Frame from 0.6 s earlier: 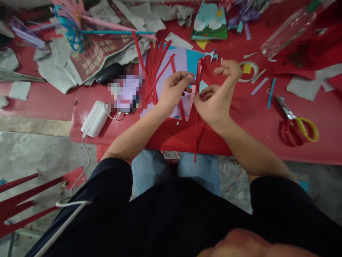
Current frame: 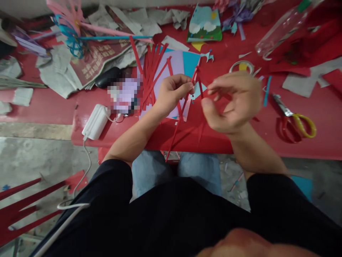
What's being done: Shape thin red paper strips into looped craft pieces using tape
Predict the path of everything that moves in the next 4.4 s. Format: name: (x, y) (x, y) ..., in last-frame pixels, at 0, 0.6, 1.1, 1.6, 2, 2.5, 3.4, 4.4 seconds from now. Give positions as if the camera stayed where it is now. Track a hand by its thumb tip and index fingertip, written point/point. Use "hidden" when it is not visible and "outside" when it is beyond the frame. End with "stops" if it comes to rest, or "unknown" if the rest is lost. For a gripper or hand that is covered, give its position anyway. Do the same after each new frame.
red paper strip bundle: (192, 89) (201, 129) (202, 125) (203, 125) (201, 111) (197, 106) (190, 101) (205, 106)
left hand: (194, 81)/(191, 87) (205, 124)/(200, 126) (210, 127)/(208, 129) (215, 120)/(208, 125) (207, 99)/(203, 105) (201, 94)/(201, 97) (192, 85)/(193, 89) (208, 100)/(206, 102)
right hand: (202, 104)/(208, 87) (249, 94)/(237, 102) (220, 105)/(223, 111) (220, 105)/(224, 108) (215, 100)/(219, 103) (212, 87)/(216, 91) (216, 81)/(217, 84) (222, 96)/(216, 81)

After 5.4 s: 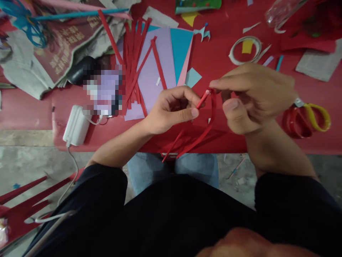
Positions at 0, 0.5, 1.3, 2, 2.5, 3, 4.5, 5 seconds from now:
red paper strip bundle: (204, 104) (206, 106) (207, 112) (200, 116) (200, 117) (203, 119) (204, 117) (199, 112)
left hand: (203, 119)/(196, 110) (202, 125)/(200, 112) (204, 134)/(202, 114) (199, 122)/(201, 110) (199, 123)/(199, 111) (199, 129)/(198, 117) (196, 121)/(202, 107) (196, 124)/(192, 103)
right hand: (226, 104)/(212, 84) (221, 110)/(210, 89) (218, 113)/(212, 103) unknown

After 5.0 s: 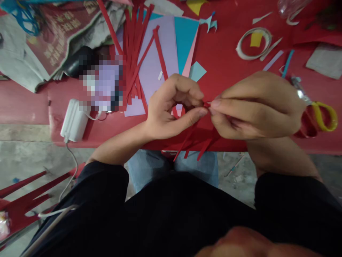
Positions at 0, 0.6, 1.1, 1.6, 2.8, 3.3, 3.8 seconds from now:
red paper strip bundle: (206, 109) (205, 113) (200, 105) (208, 130) (157, 133) (156, 120) (158, 118)
left hand: (203, 121)/(199, 98) (203, 113)/(199, 89) (203, 84)/(190, 90) (219, 129)/(207, 118) (154, 151)/(182, 117) (153, 119)/(168, 98) (156, 114)/(172, 99)
right hand: (210, 106)/(204, 104) (237, 83)/(225, 86) (206, 66)/(211, 80) (192, 87)/(189, 85) (153, 41)/(157, 18) (153, 41)/(160, 13) (152, 42)/(151, 25)

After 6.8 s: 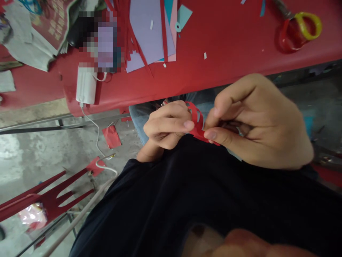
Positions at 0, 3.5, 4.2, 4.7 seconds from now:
red paper strip bundle: (196, 120) (184, 111) (182, 111) (188, 110)
thin red paper strip: (207, 138) (196, 118) (193, 121) (197, 122)
right hand: (206, 141)/(214, 120) (181, 130)/(170, 121) unknown

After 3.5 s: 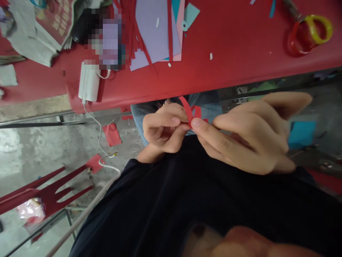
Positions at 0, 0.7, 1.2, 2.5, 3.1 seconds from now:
red paper strip bundle: (190, 113) (189, 112) (195, 112) (196, 113) (180, 67)
thin red paper strip: (200, 120) (195, 123) (200, 125) (198, 121) (185, 73)

